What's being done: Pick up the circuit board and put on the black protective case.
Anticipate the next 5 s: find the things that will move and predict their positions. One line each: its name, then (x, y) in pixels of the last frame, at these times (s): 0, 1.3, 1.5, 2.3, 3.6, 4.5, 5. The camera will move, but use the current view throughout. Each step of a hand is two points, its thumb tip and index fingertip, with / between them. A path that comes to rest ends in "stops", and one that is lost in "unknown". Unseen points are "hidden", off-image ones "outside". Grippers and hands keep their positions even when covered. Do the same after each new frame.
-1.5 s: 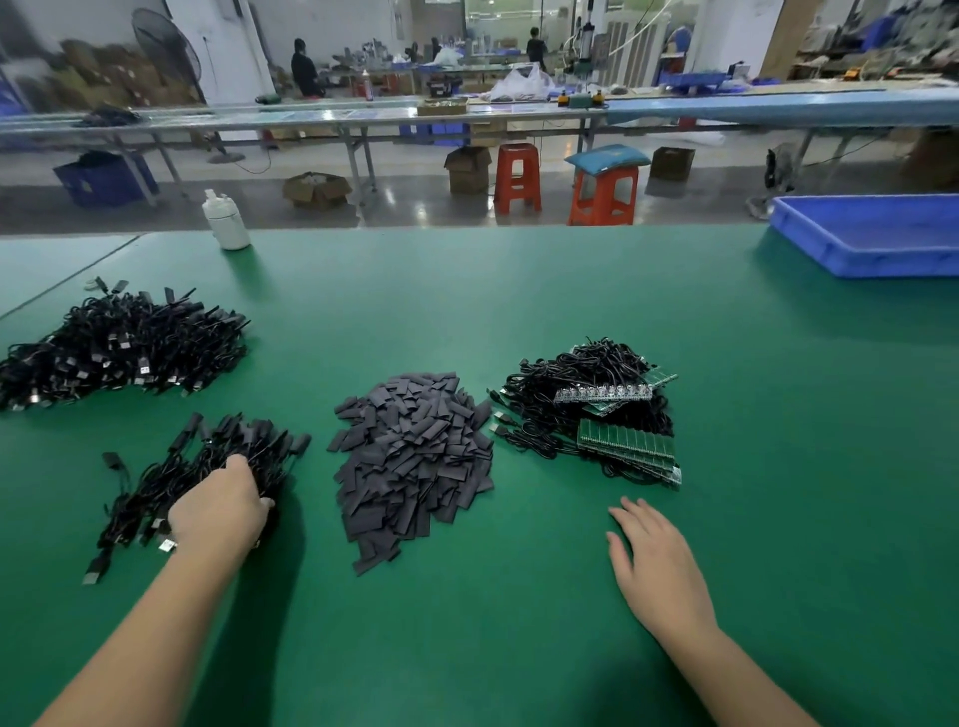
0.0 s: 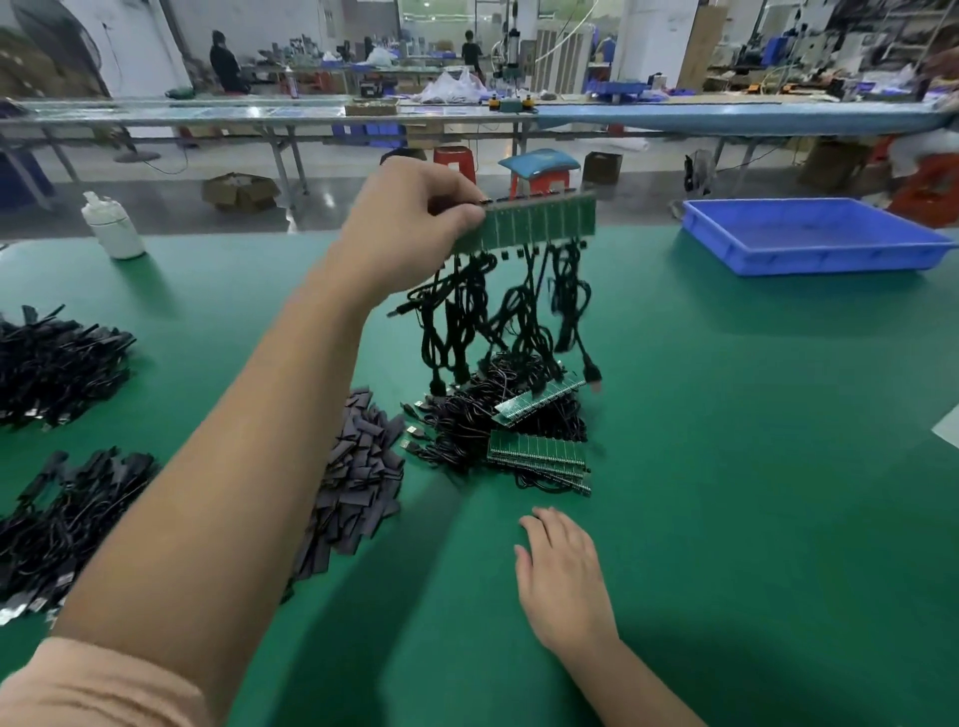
green circuit board strip with cables: (524, 225) (510, 456) (513, 450) (541, 446) (562, 433) stops
small circuit board with USB cable: hidden hidden hidden (489, 438) (470, 583) (474, 596) (479, 602)
black protective sleeve: hidden hidden hidden hidden (392, 510) (404, 551) (399, 558)
left hand: (480, 205)/(494, 209) (493, 436)/(509, 431) (485, 427)/(480, 404) (494, 439)/(488, 456) (390, 490)/(389, 512) (393, 555)/(402, 538) (391, 561)/(400, 547)
right hand: (522, 541)/(524, 514) (511, 440)/(519, 393) (517, 432)/(510, 420) (492, 421)/(502, 429) (423, 535)/(409, 558) (447, 552)/(430, 562) (438, 565)/(420, 541)

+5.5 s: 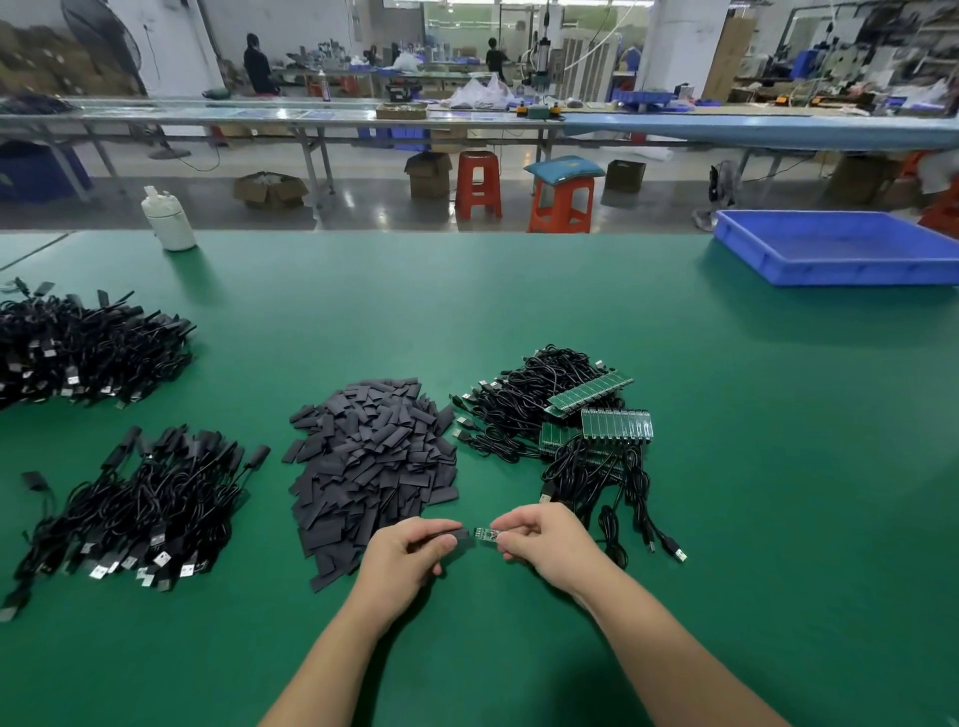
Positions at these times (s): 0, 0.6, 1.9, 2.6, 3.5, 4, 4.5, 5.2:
small circuit board with USB cable: (517, 552) (513, 565) (538, 596) (544, 603) (539, 601) (539, 602) (538, 604) (484, 542)
black protective sleeve: (462, 537) (450, 528) (463, 549) (477, 560) (482, 557) (487, 559) (493, 561) (497, 475)
left hand: (451, 541)/(459, 528) (443, 533)/(453, 521) (455, 557)/(466, 543) (473, 567)/(482, 552) (485, 564)/(498, 552) (484, 555)/(492, 551) (477, 562)/(485, 552) (484, 554)/(485, 557)
right hand: (498, 538)/(490, 528) (486, 535)/(477, 528) (490, 562)/(482, 557) (490, 565)/(482, 547) (492, 565)/(475, 549) (494, 563)/(475, 549) (499, 561)/(476, 547) (489, 493)/(481, 497)

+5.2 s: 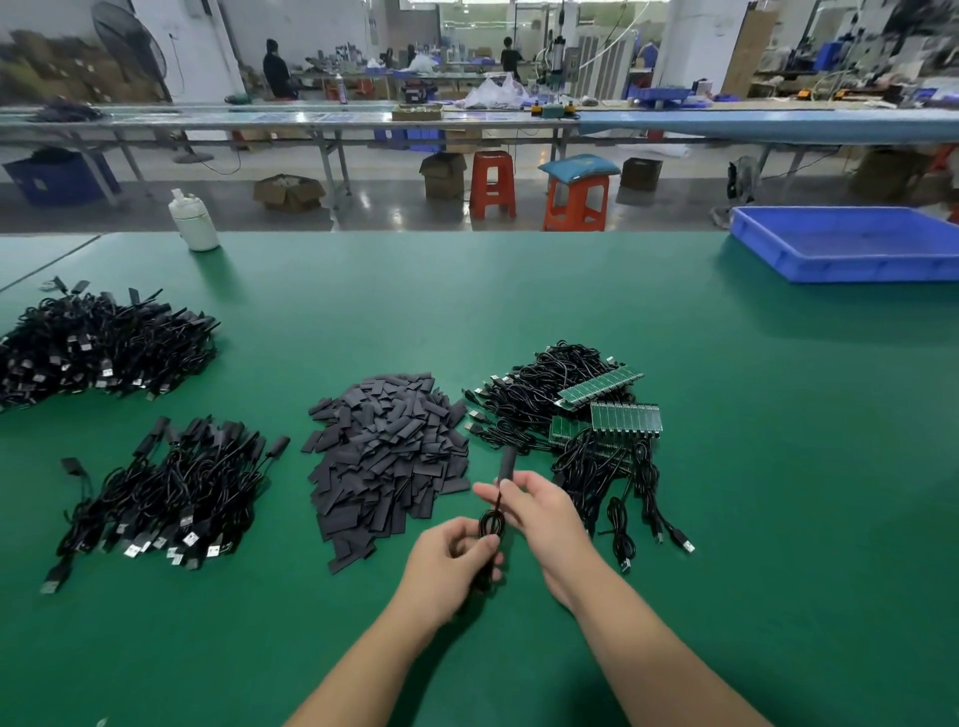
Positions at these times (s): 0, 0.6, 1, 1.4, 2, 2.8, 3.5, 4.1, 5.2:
green circuit board strip with cables: (626, 418) (604, 420) (604, 420) (581, 429) (578, 435) (600, 424) (624, 425) stops
small circuit board with USB cable: (493, 525) (270, 487) stops
black protective sleeve: (506, 462) (285, 448) stops
small circuit board with USB cable: hidden hidden hidden hidden (551, 465) (539, 478) (552, 529) (532, 569) (542, 581)
black protective sleeve: hidden hidden hidden hidden hidden hidden hidden (462, 491) (481, 524)
left hand: (494, 541)/(495, 543) (270, 490)/(246, 494) (251, 489)/(266, 484) (440, 422)/(444, 416) (563, 437)/(557, 458) (549, 429)/(541, 448) (510, 486)/(511, 482) (457, 494)/(461, 488) (464, 529)/(490, 528)
right hand: (499, 481)/(491, 485) (597, 411)/(597, 379) (589, 416)/(590, 399) (564, 408)/(566, 413) (561, 412)/(562, 417) (592, 411)/(588, 397) (512, 492)/(512, 506) (509, 536)/(502, 527) (516, 539)/(504, 535)

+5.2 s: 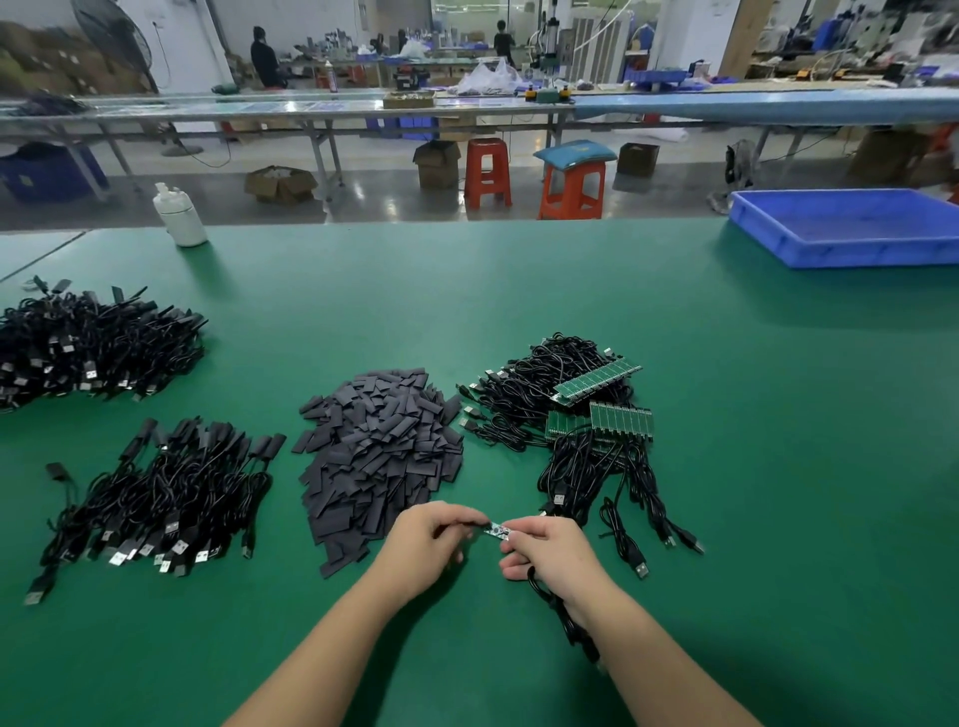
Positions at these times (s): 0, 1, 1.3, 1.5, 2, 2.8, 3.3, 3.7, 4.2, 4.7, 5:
small circuit board with USB cable: (539, 582) (543, 586) (546, 588) (546, 589) (546, 590) (550, 593) (550, 594) (549, 590) (472, 534) (252, 481) (251, 487)
black protective sleeve: (477, 525) (466, 532) (470, 533) (469, 534) (484, 544) (498, 548) (506, 550) (512, 513) (472, 442) (273, 421) (286, 443)
left hand: (459, 530)/(486, 528) (464, 535)/(469, 524) (471, 537)/(474, 519) (473, 542)/(478, 523) (486, 545)/(496, 526) (497, 541)/(509, 529) (479, 551)/(504, 519) (505, 551)/(473, 479) (481, 521)/(485, 528) (265, 476)/(240, 474) (265, 486)/(264, 459)
right hand: (513, 539)/(500, 534) (512, 544)/(500, 536) (511, 546)/(498, 540) (510, 547)/(497, 541) (508, 549)/(497, 542) (511, 550)/(498, 534) (512, 552)/(490, 538) (516, 535)/(503, 531) (486, 470)/(478, 467) (489, 550)/(483, 527) (492, 546)/(483, 521)

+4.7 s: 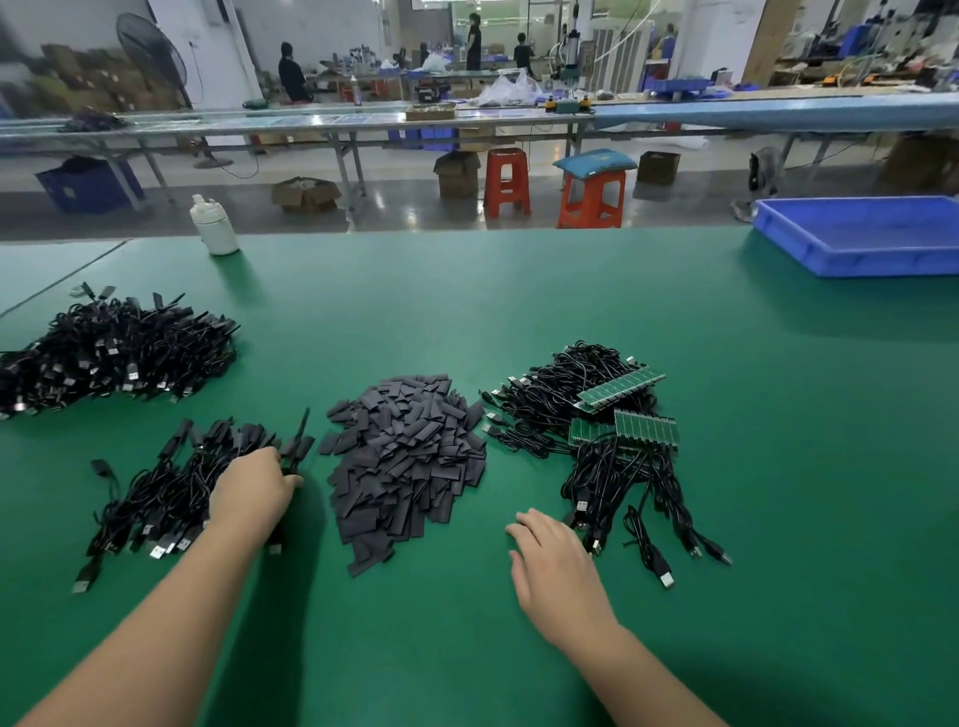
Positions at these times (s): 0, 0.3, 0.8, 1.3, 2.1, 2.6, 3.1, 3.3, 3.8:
green circuit board strip with cables: (646, 429) (646, 429) (646, 429) (646, 429) (639, 429) (593, 456) (612, 455) (613, 455) (642, 436)
small circuit board with USB cable: (285, 480) (284, 486) (270, 484) (258, 488) stops
black protective sleeve: (304, 423) (316, 445) (298, 444) (286, 446) stops
small circuit board with USB cable: hidden hidden hidden hidden hidden hidden (572, 491) (574, 491) (542, 483)
left hand: (295, 476)/(272, 473) (295, 486)/(295, 460) (269, 486)/(264, 484) (396, 465)/(392, 448) (509, 519)/(509, 507) (548, 464)/(540, 439) (573, 455)/(553, 490) (572, 452)/(561, 491) (550, 439)/(527, 458)
right hand: (513, 554)/(506, 532) (516, 550)/(506, 525) (516, 549)/(506, 520) (518, 551)/(505, 521) (623, 426)/(626, 409) (571, 433)/(571, 436) (581, 426)/(579, 427) (584, 424)/(585, 426) (580, 419)/(565, 417)

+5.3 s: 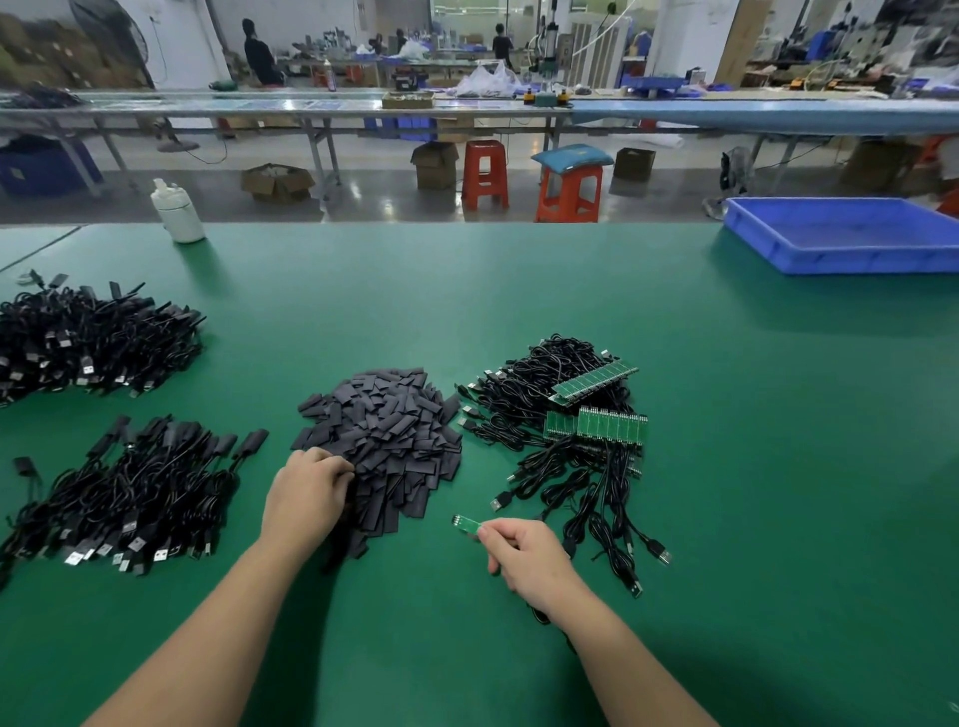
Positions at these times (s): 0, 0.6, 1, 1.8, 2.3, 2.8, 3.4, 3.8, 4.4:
small circuit board with USB cable: (517, 570) (525, 585) (539, 587) (527, 549) (529, 551) (529, 553) (531, 556) (537, 564) (534, 569)
black protective sleeve: (345, 477) (444, 519) (434, 535) (455, 521) (460, 525) (472, 530) (484, 530) (489, 530) (493, 535)
left hand: (345, 474)/(348, 470) (431, 512)/(452, 508) (423, 534)/(435, 531) (447, 521)/(457, 508) (454, 525)/(461, 504) (472, 530)/(482, 510) (484, 524)/(494, 513) (486, 529)/(497, 519) (463, 568)/(491, 537)
right hand: (482, 526)/(472, 546) (488, 531)/(475, 537) (488, 539)/(472, 528) (492, 536)/(484, 520) (491, 537)/(483, 521) (488, 541)/(481, 524) (494, 533)/(483, 532) (496, 536)/(485, 534) (495, 539)/(483, 541)

